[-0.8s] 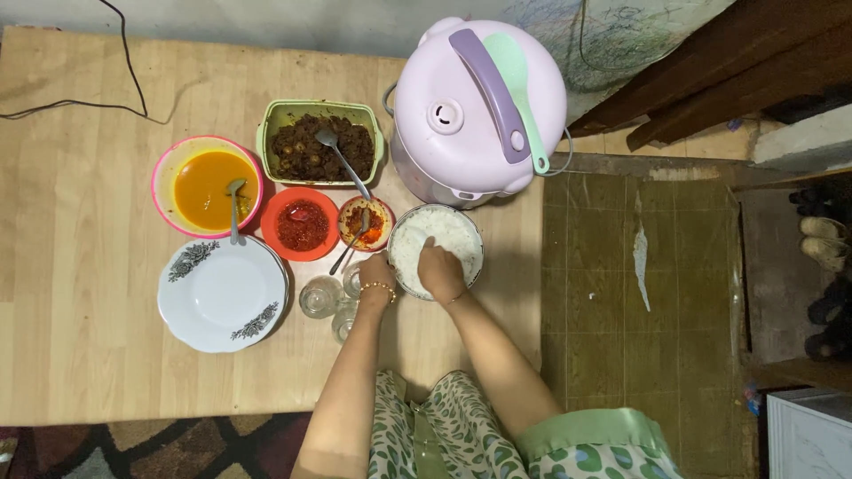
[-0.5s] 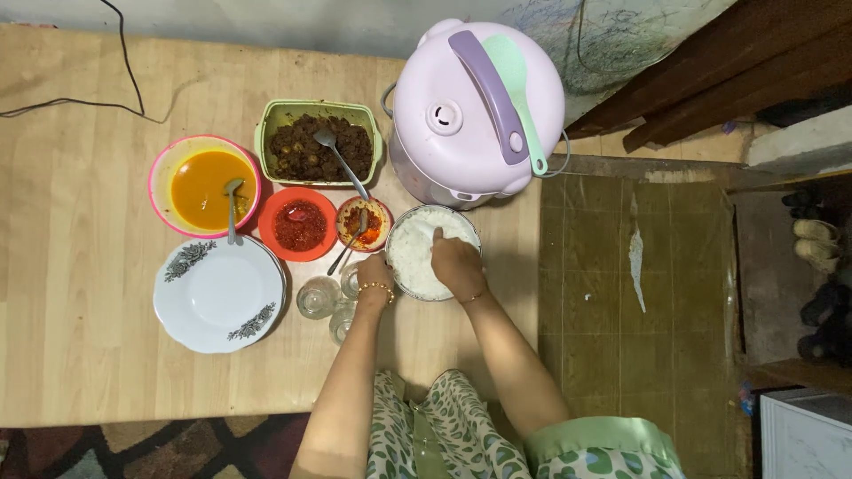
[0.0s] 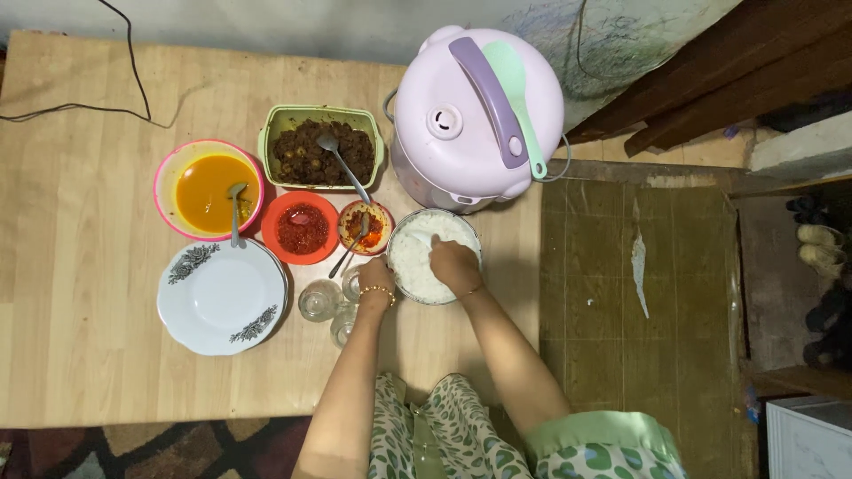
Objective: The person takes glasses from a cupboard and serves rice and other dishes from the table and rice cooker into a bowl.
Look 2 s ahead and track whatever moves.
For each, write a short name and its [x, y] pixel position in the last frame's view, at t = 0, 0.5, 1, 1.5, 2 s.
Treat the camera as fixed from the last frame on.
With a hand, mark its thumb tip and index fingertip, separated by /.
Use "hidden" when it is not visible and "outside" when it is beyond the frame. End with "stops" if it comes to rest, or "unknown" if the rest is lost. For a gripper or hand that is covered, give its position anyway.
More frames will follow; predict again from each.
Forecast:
white rice paddle: [426, 239] [440, 232] [450, 231] [452, 254] [450, 245]
right hand: [435, 253]/[437, 242] [440, 247]/[444, 233] [450, 247]/[458, 231] [469, 265]/[460, 249] [461, 260]/[459, 243]

